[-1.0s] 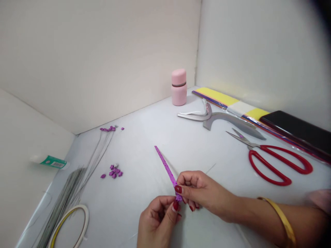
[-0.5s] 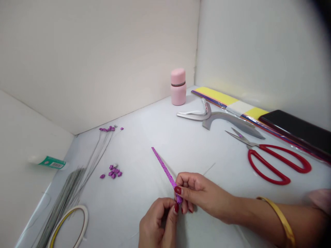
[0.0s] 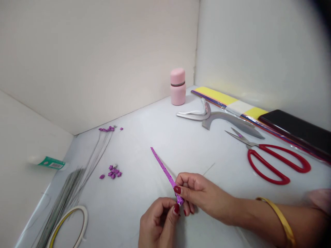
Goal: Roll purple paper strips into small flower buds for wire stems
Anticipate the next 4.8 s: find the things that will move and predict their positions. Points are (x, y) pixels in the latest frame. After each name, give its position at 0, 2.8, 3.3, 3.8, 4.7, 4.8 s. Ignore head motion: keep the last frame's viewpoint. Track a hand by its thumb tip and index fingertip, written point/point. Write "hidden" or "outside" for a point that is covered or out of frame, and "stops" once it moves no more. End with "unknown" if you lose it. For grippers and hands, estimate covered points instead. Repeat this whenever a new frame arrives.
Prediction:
purple paper strip: (168, 174) (172, 202) (168, 203) (172, 202) stops
right hand: (172, 187)/(179, 195) (174, 203)/(177, 211) (174, 202)/(180, 211) (182, 206)/(178, 216) (175, 201)/(179, 208) (175, 201)/(179, 209)

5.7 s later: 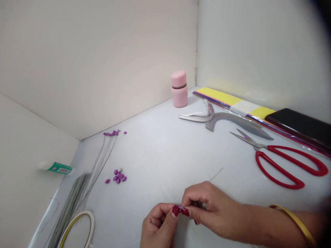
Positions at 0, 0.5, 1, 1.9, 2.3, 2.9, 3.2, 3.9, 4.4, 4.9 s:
right hand: (185, 211)/(189, 223) (183, 211)/(188, 223) (182, 211)/(187, 222) (183, 215)/(190, 223) (183, 214)/(190, 222) (181, 210)/(190, 216) (180, 212)/(189, 217) (181, 211)/(189, 214) (180, 207)/(188, 211) (187, 208)/(190, 218)

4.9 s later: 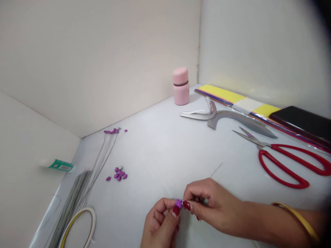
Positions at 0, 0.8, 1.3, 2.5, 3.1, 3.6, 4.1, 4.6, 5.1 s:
purple paper strip: (179, 204) (178, 206) (177, 212) (155, 170) (154, 185) (160, 173) (161, 173) stops
left hand: (182, 207)/(180, 214) (182, 205)/(180, 217) (185, 206)/(179, 220) (97, 191)/(97, 212) (175, 188)/(175, 196) (175, 186)/(179, 196) (177, 190)/(182, 201) (176, 190)/(180, 201) (175, 190)/(182, 199)
right hand: (189, 207)/(192, 216) (187, 208)/(191, 220) (183, 206)/(192, 216) (193, 164)/(196, 173) (176, 195)/(180, 197) (178, 190)/(184, 198) (181, 190)/(184, 196) (180, 189)/(183, 196) (181, 185)/(186, 194)

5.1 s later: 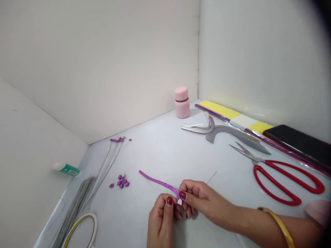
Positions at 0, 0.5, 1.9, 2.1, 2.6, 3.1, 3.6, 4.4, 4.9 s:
purple paper strip: (163, 184) (163, 185) (165, 180) (165, 180) (166, 180) (166, 182) (175, 186) (176, 192) (172, 201)
left hand: (174, 199)/(180, 208) (181, 202)/(180, 206) (176, 200)/(179, 206) (175, 198)/(179, 205) (177, 200)/(179, 207) (178, 202)/(177, 209) (183, 207)/(181, 215) (176, 204)/(177, 210) (173, 201)/(175, 208)
right hand: (179, 194)/(183, 203) (178, 197)/(183, 205) (178, 202)/(182, 207) (178, 202)/(182, 207) (178, 203)/(182, 208) (184, 196)/(177, 193) (186, 201)/(179, 206) (179, 204)/(181, 211) (176, 207)/(178, 208)

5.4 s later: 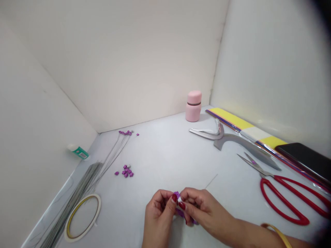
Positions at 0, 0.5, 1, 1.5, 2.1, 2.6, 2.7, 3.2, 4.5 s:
purple paper strip: (177, 200) (177, 200) (175, 210) (190, 217) (192, 220) (195, 219) (195, 218) (191, 215) (179, 201)
left hand: (177, 194)/(177, 201) (175, 193)/(174, 201) (166, 187)/(166, 193) (178, 196)/(178, 203) (173, 201)/(178, 202) (175, 204)/(183, 199) (174, 201)/(181, 200) (179, 198)/(181, 200) (178, 198)/(179, 201)
right hand: (180, 207)/(182, 212) (178, 204)/(180, 209) (182, 236)/(194, 241) (180, 202)/(183, 210) (178, 201)/(180, 208) (182, 195)/(180, 205) (182, 194)/(180, 204) (180, 202)/(181, 211) (179, 201)/(181, 210)

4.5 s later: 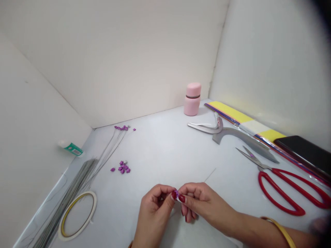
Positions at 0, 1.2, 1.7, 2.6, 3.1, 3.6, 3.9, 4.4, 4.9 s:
purple paper strip: (177, 196) (190, 208) (195, 211) (194, 216) (188, 217) (192, 217) (179, 194) (178, 194) (194, 211)
left hand: (176, 194)/(177, 196) (173, 198)/(180, 195) (173, 198)/(178, 190) (173, 196)/(177, 195) (174, 202)/(181, 189) (178, 196)/(184, 192) (178, 194)/(180, 193) (174, 194)/(176, 196) (173, 200)/(181, 195)
right hand: (177, 197)/(179, 206) (178, 195)/(177, 202) (179, 194)/(176, 202) (178, 196)/(179, 207) (180, 191)/(175, 199) (180, 195)/(180, 206) (179, 193)/(180, 204) (177, 196)/(181, 205) (180, 193)/(177, 198)

